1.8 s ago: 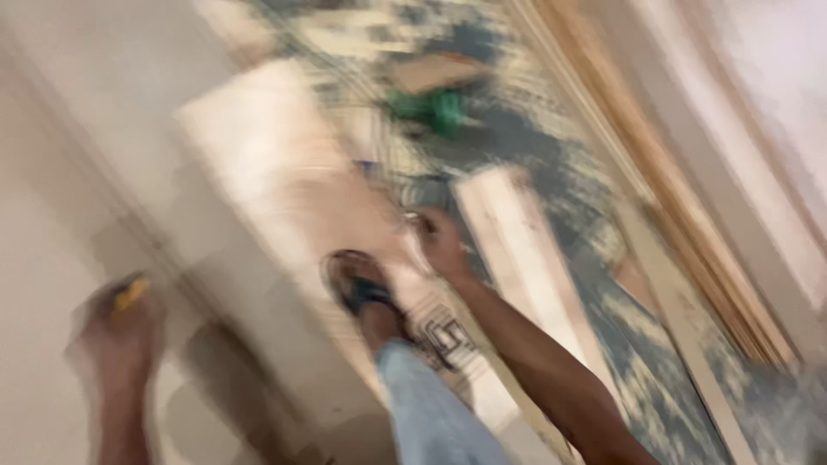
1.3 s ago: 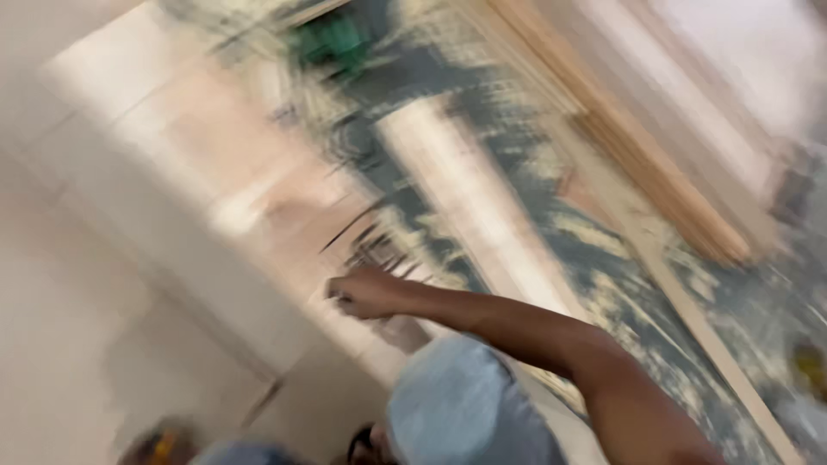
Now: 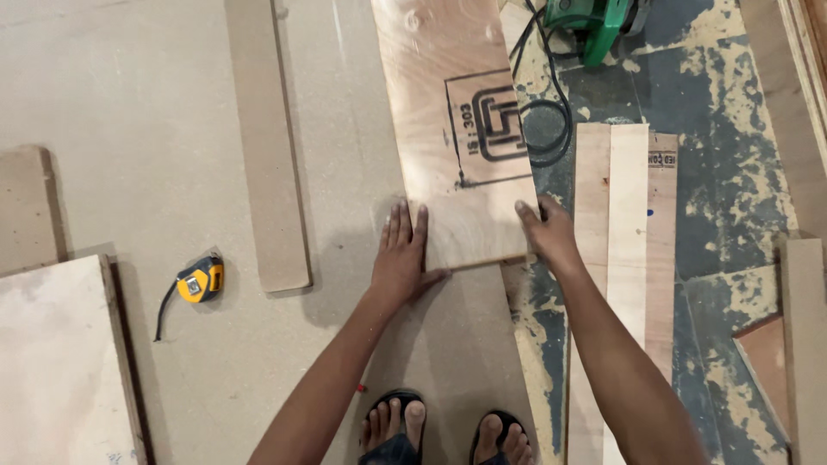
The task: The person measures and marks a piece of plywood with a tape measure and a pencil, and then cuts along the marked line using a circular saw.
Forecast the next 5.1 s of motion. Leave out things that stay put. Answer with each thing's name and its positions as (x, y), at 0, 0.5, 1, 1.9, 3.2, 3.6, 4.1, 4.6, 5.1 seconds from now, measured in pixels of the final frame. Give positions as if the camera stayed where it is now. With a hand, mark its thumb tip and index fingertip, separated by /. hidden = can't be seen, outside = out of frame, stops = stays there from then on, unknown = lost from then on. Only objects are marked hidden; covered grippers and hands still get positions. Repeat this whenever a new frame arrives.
wide plywood board with black stamp: (452, 103) (453, 111) (504, 152) stops
long brown MDF guide strip: (265, 136) (265, 136) (265, 136) (385, 149) (466, 136) (473, 152) (470, 154) (464, 156) (459, 159)
left hand: (448, 277)/(418, 207) (454, 258)/(414, 196) (392, 228)/(341, 193) (432, 239)/(425, 238) (453, 234)/(454, 256) (456, 245)/(451, 264) (446, 238)/(432, 209) stops
right hand: (518, 206)/(522, 209) (518, 185)/(521, 180) (553, 194)/(560, 186) (445, 257)/(462, 257) (486, 250)/(492, 245) (503, 273)/(507, 261) (501, 266)/(505, 249) (503, 265)/(502, 238) (499, 260)/(500, 243)

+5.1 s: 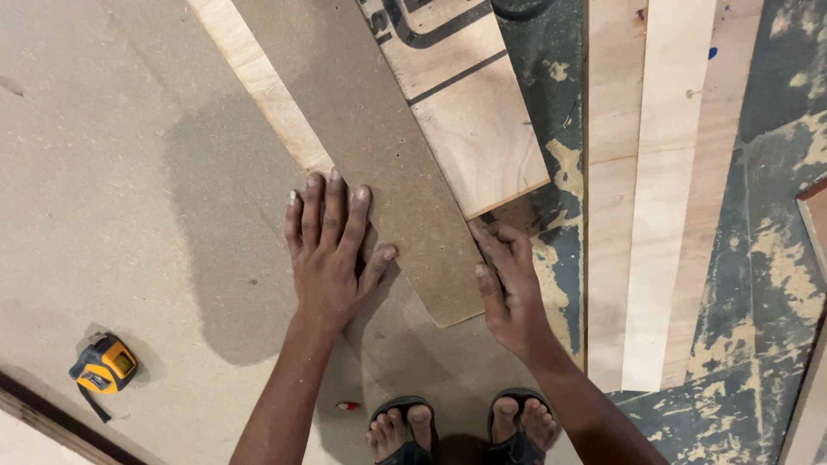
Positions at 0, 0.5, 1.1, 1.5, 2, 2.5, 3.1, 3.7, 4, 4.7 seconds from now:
long brown MDF guide strip: (364, 136) (365, 138) (364, 142) (375, 130) outside outside outside outside outside outside
left hand: (396, 248)/(364, 190) (398, 247)/(365, 190) (398, 249)/(364, 191) (322, 32)/outside outside outside outside outside outside outside
right hand: (478, 266)/(475, 231) (479, 265)/(474, 228) (478, 266)/(470, 227) (481, 264)/(487, 226) (503, 283)/(497, 237) outside unknown

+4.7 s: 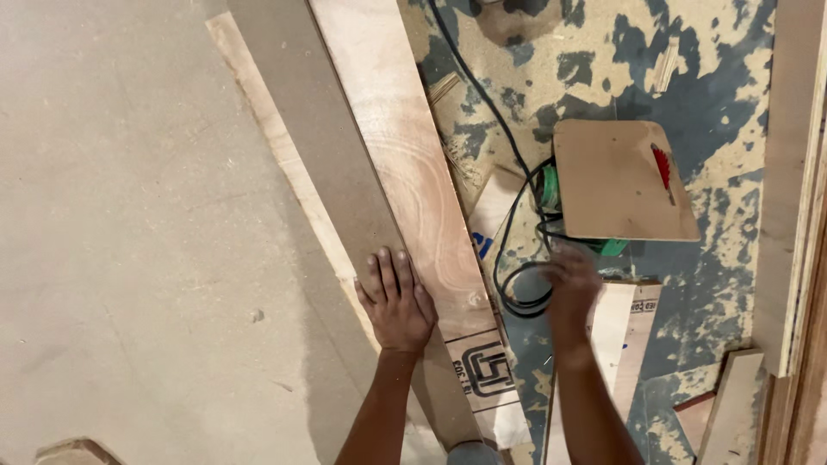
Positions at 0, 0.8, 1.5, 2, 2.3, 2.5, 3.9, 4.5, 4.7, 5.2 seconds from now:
long brown MDF guide strip: (349, 194) (368, 249) (426, 370) (424, 378) (414, 369) (403, 356) (399, 312) (385, 277) (382, 276) (368, 250)
green circular saw: (611, 187) (715, 239) outside outside outside outside (532, 450) (524, 432) (513, 386) (499, 338)
left hand: (417, 284)/(399, 252) (417, 292)/(399, 260) (457, 434)/(445, 391) (461, 441)/(445, 395) (463, 447)/(448, 404) (462, 447)/(447, 405) (445, 405)/(424, 354) (430, 366)/(404, 307) (432, 372)/(403, 308) (414, 313)/(393, 280)
right hand: (557, 251)/(554, 236) (760, 272)/(759, 269) outside outside outside outside outside (518, 464)/(527, 454) (504, 417)/(514, 411) (489, 374)/(501, 362)

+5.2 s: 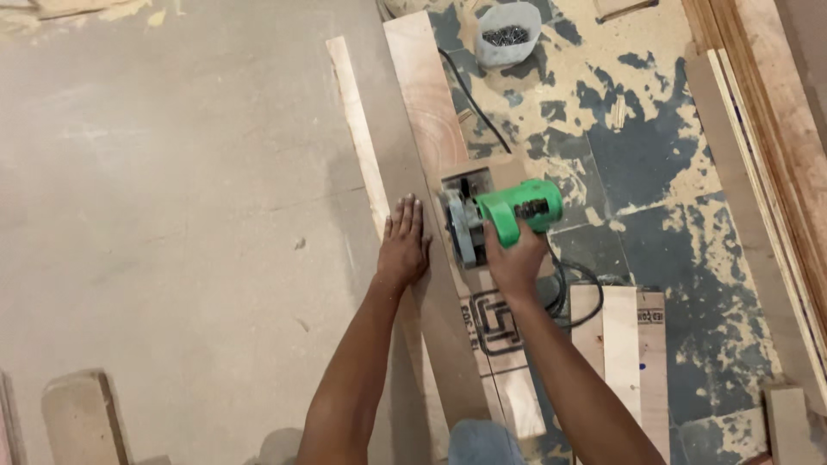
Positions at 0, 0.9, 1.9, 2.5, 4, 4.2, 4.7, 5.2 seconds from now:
wide plywood board with black stamp: (437, 149) (437, 149) (437, 149) (437, 149) (434, 309) (436, 307) (463, 348) (656, 460)
long brown MDF guide strip: (401, 174) (393, 112) (384, 66) (406, 78) (377, 408) (351, 418) (387, 429) (417, 461)
green circular saw: (498, 213) (473, 120) (457, 33) (569, 193) (603, 164) stops
left hand: (431, 237)/(417, 201) (390, 66)/(380, 37) (390, 65)/(381, 39) (396, 67)/(385, 41) (373, 395)/(356, 371) (349, 446)/(327, 425) (361, 447)/(338, 426) outside/(379, 462)
right hand: (488, 225)/(499, 226) (445, 70)/(457, 75) outside (601, 170)/(585, 163) (368, 339)/(406, 286) (362, 320)/(389, 271) (517, 371)/(523, 375) outside

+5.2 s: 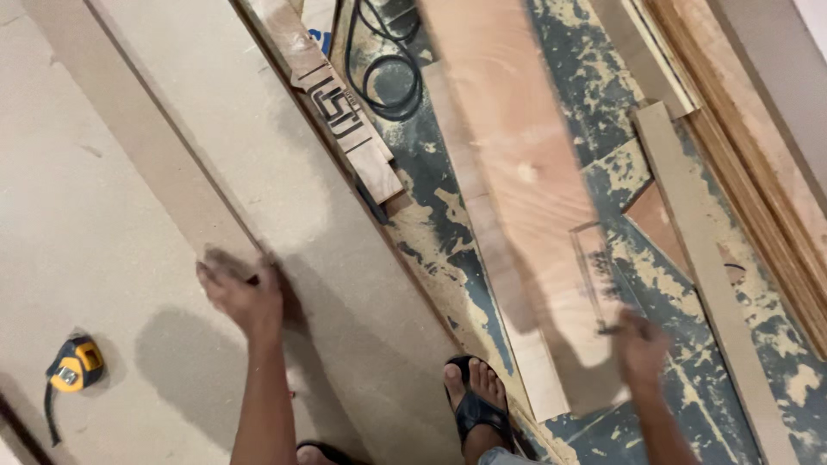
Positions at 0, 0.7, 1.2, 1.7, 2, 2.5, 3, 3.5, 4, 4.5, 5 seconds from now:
yellow and black tape measure: (75, 364) (75, 364) (75, 364) (75, 364) (75, 364) (75, 364) (75, 364) (72, 372) (222, 306) (433, 231) (491, 235)
wide plywood board with black stamp: (523, 174) (580, 168) stops
long brown MDF guide strip: (142, 129) (190, 182) (295, 196) (413, 240) (469, 238) (548, 213) (535, 187) stops
left hand: (264, 258)/(205, 255) (291, 255)/(226, 258) (382, 313)/(339, 301) (403, 252)/(412, 255) (491, 284)/(491, 283) (395, 285)/(405, 287) (208, 398)/(215, 385) (107, 384)/(45, 389) (250, 303)/(191, 304) (443, 250)/(411, 218) (441, 280)/(433, 259)
right hand: (623, 316)/(620, 312) (507, 237)/(519, 219) (372, 242)/(379, 242) (575, 366)/(586, 382) (581, 354)/(587, 362) (601, 370)/(614, 387) (337, 372)/(320, 356) (287, 284)/(266, 254) (318, 246)/(310, 240) (449, 222)/(427, 215) (478, 241)/(504, 225)

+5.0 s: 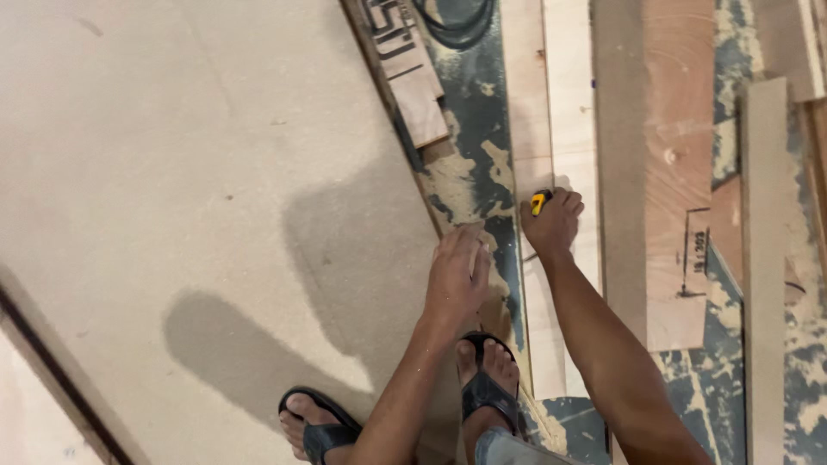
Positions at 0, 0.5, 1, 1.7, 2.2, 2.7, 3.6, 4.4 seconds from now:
narrow stamped plywood strips: (403, 58) (403, 58) (375, 0) (415, 88) (251, 159) (275, 162) (204, 155) (255, 434)
left hand: (485, 250)/(480, 223) (431, 183)/(406, 146) (418, 173)/(396, 135) (390, 181)/(366, 145) (307, 254)/(303, 232) (384, 260)/(359, 232) outside outside
right hand: (524, 207)/(557, 194) (461, 138)/(484, 109) (403, 38)/(419, 55) (474, 200)/(497, 177) (345, 232)/(357, 194) (350, 228)/(338, 188) (278, 220)/(271, 170) (193, 445)/(169, 433)

